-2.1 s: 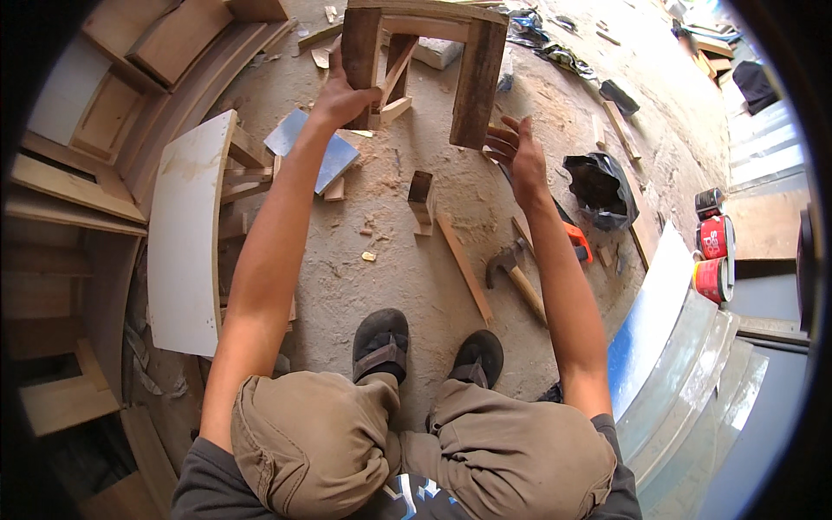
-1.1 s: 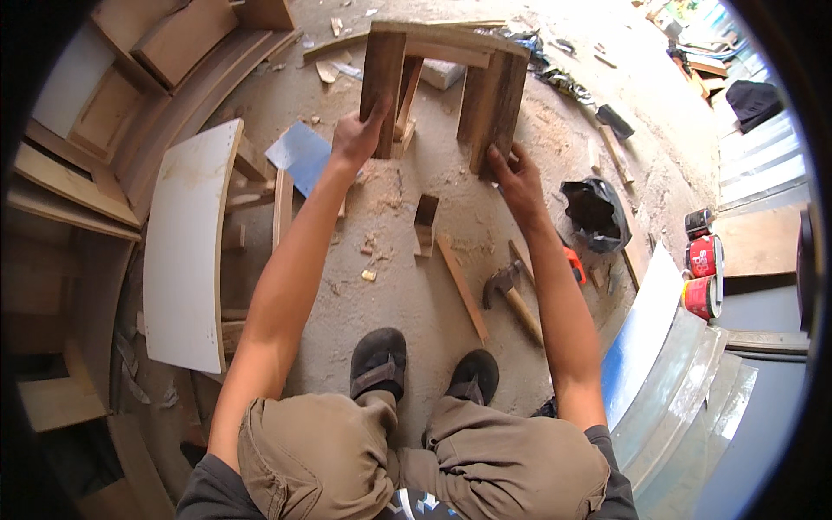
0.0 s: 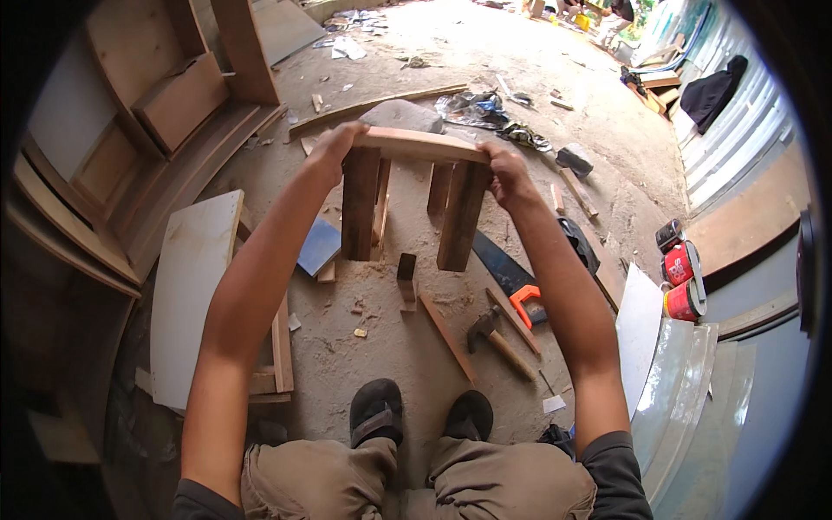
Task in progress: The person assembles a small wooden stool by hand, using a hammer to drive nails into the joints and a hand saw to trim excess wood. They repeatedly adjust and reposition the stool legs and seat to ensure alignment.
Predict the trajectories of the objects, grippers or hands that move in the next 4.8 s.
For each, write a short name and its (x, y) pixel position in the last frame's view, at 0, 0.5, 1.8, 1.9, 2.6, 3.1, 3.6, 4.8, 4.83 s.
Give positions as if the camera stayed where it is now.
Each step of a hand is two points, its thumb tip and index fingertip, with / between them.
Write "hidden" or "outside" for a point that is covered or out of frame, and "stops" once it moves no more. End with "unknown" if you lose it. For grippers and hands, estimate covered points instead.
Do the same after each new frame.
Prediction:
small wooden stool: (416, 169) (407, 147) (379, 181) (382, 179) (365, 195) stops
thin wood strip with one white face: (449, 338) (449, 338) (449, 338) (449, 338) (440, 327) (459, 317) (441, 329) (454, 311) (459, 313)
left hand: (362, 122)/(359, 132) (351, 146)/(360, 141) (334, 193)/(319, 193) (319, 192)/(312, 201) (404, 323)/(388, 294) (401, 295)/(388, 266) (409, 333)/(409, 331) (444, 341)/(439, 326) (445, 338)/(439, 324)
right hand: (474, 142)/(472, 152) (470, 162)/(464, 159) (419, 198)/(416, 196) (427, 195)/(423, 196) (434, 332)/(442, 325) (461, 306)/(449, 312) (472, 312)/(476, 306) (466, 303)/(456, 301) (469, 301)/(457, 300)

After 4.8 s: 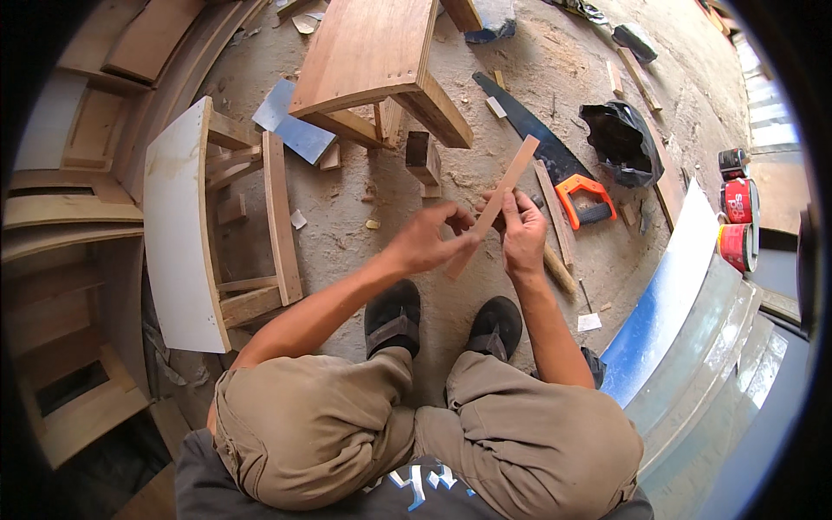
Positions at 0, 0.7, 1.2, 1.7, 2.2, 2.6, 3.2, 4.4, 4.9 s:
small wooden stool: (370, 62) (372, 55) (366, 18) (386, 32) (415, 65) (431, 91) (469, 102) (441, 59) (446, 78)
thin wood strip with one white face: (493, 208) (526, 218) (540, 218) (583, 120) (623, 203) (568, 194) (583, 183) (532, 135) (514, 134)
dark wooden block: (422, 156) (422, 156) (406, 166) (382, 198) stops
left hand: (474, 238)/(469, 218) (356, 78)/(375, 84) outside outside outside/(319, 15) outside/(315, 2) (504, 169)/(478, 133) (456, 12)/outside (453, 49)/outside
right hand: (506, 192)/(493, 189) (528, 184)/(498, 182) (510, 181)/(501, 180) (571, 78)/(554, 81) (557, 158)/(550, 150) (454, 168)/(454, 164) (544, 158)/(527, 149) (517, 159)/(530, 136) (505, 154)/(519, 142)

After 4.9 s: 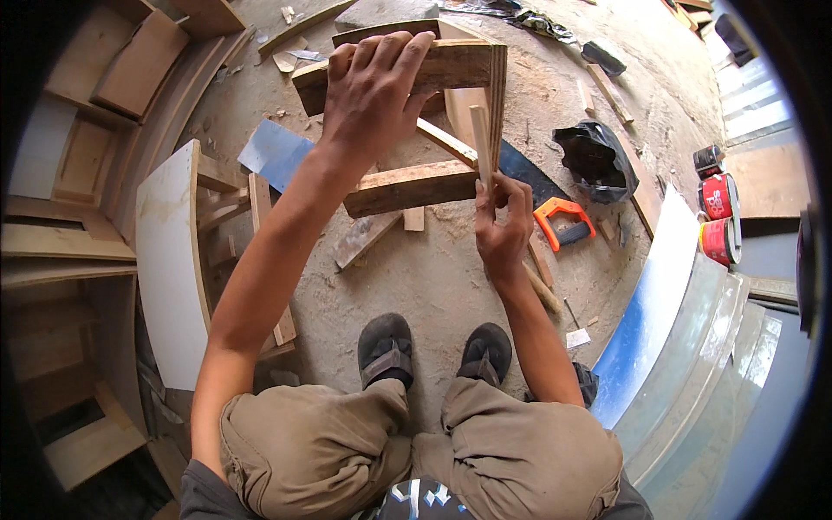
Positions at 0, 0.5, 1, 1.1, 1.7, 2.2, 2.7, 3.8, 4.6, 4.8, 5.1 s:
small wooden stool: (422, 117) (423, 113) (435, 93) (434, 91) (435, 102) (438, 103) (436, 101) (443, 117) (451, 121) (452, 125) (445, 118)
thin wood strip with one white face: (486, 175) (488, 152) (517, 114) (518, 116) (511, 130) (517, 139) (512, 133) (528, 147) (529, 160) (528, 164) (512, 142)
left hand: (427, 91)/(434, 36) (468, 91)/(461, 27) (504, 46)/outside (506, 45)/outside (492, 60)/(462, 7) (508, 78)/(467, 11) (498, 81)/(462, 11) (516, 88)/(502, 40) (520, 103)/(513, 51) (519, 106)/(514, 60) (499, 81)/(479, 23)
right hand: (482, 188)/(494, 175) (476, 160)/(491, 160) (521, 148)/(530, 133) (522, 147)/(529, 136) (511, 160)/(520, 158) (522, 175)/(525, 159) (500, 171)/(519, 151) (520, 183)/(532, 174) (518, 184)/(530, 184) (516, 187)/(528, 187) (505, 166)/(520, 164)

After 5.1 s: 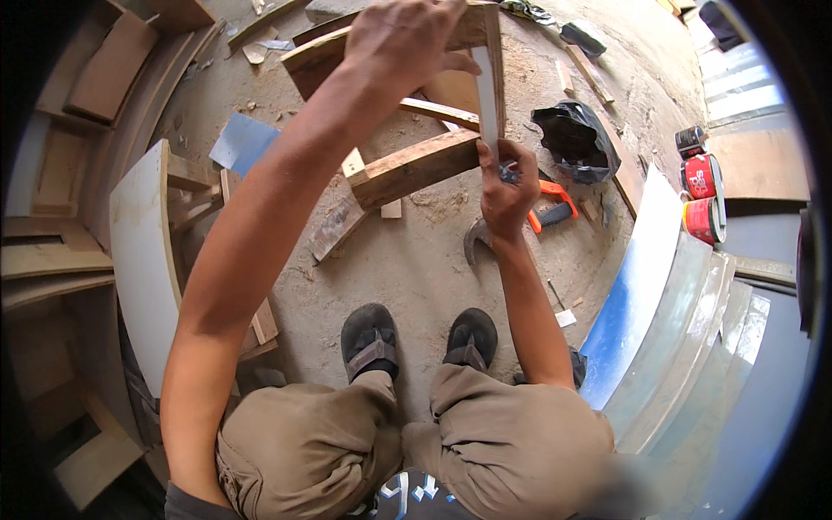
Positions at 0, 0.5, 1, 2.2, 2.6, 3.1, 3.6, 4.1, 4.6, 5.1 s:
small wooden stool: (419, 101) (407, 82) (408, 85) (396, 57) (393, 63) (394, 67) (395, 66) (401, 76) stops
thin wood strip with one white face: (490, 123) (485, 107) (485, 108) (472, 68) (480, 85) (480, 89) (478, 88) (483, 97) stops
left hand: (475, 61)/(454, 2) (468, 45)/outside (468, 50)/outside (443, 5)/outside (457, 26)/outside (459, 34)/outside (462, 35)/outside (467, 41)/outside stops
right hand: (482, 149)/(498, 146) (478, 140)/(496, 131) (476, 139)/(495, 128) (466, 115)/(483, 82) (471, 116)/(493, 111) (474, 123)/(493, 117) (473, 122)/(493, 115) (476, 128)/(494, 125) (485, 119)/(493, 110) (481, 121)/(495, 108)

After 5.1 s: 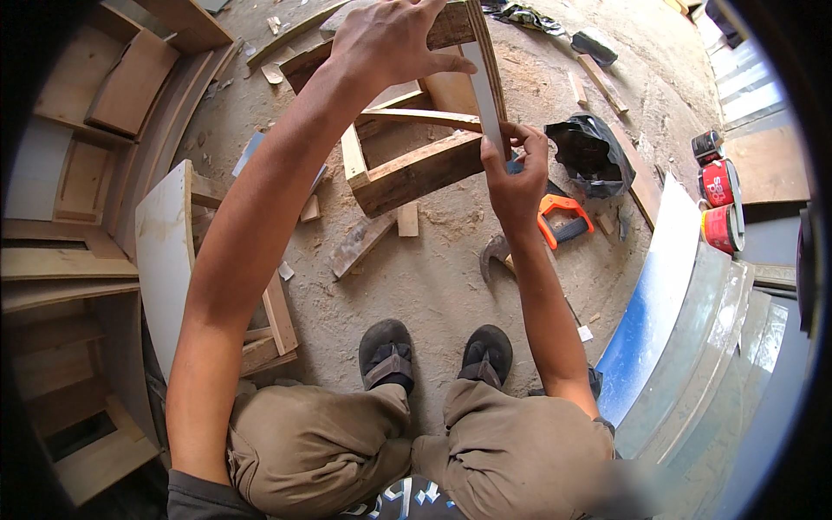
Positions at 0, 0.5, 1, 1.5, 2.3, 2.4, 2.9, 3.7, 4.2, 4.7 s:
thin wood strip with one white face: (490, 117) (493, 126) (493, 126) (496, 133) stops
left hand: (472, 63)/(427, 13) (476, 68)/(436, 11) (482, 72)/(441, 7) (484, 84)/(445, 18) stops
right hand: (490, 141)/(504, 127) (527, 147)/(514, 131) (493, 152)/(508, 141) (502, 157)/(511, 150) (487, 154)/(508, 147) stops

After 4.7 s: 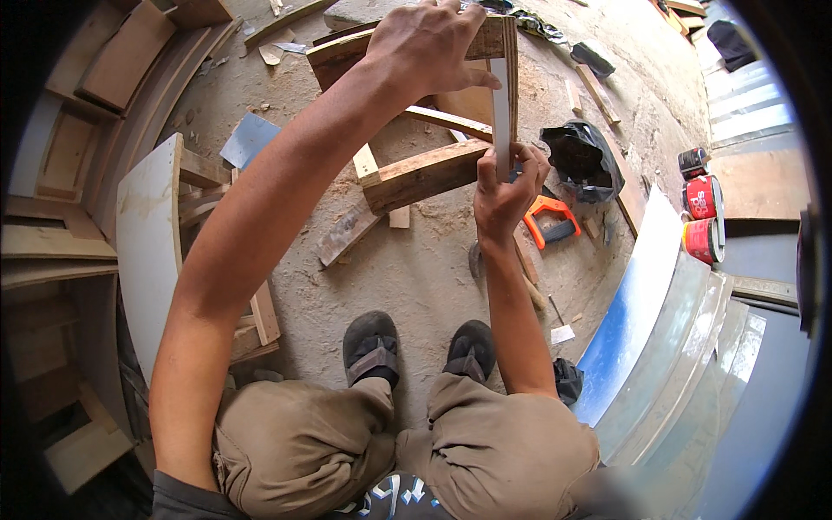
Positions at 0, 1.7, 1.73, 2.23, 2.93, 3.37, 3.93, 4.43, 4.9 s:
small wooden stool: (424, 104) (394, 39) (390, 36) (361, 64) (394, 100) stops
thin wood strip with one white face: (502, 133) (503, 167) (504, 170) (518, 164) (500, 179) (485, 170) (476, 152) (483, 156) (485, 155)
left hand: (495, 79)/(464, 13) (455, 61)/(392, 59) (450, 63)/(388, 61) (348, 119)/(341, 124) (447, 181)/(437, 157) (457, 174)/(457, 161) (473, 162)/(479, 146) (473, 162)/(474, 152) (474, 163)/(477, 156)
right hand: (486, 152)/(509, 147) (508, 169)/(495, 168) (510, 170)/(498, 169) (521, 167)/(510, 164) (502, 189)/(496, 183) (493, 194)/(497, 176) (490, 171)/(487, 144) (542, 177)/(558, 165) (521, 220)/(536, 218)

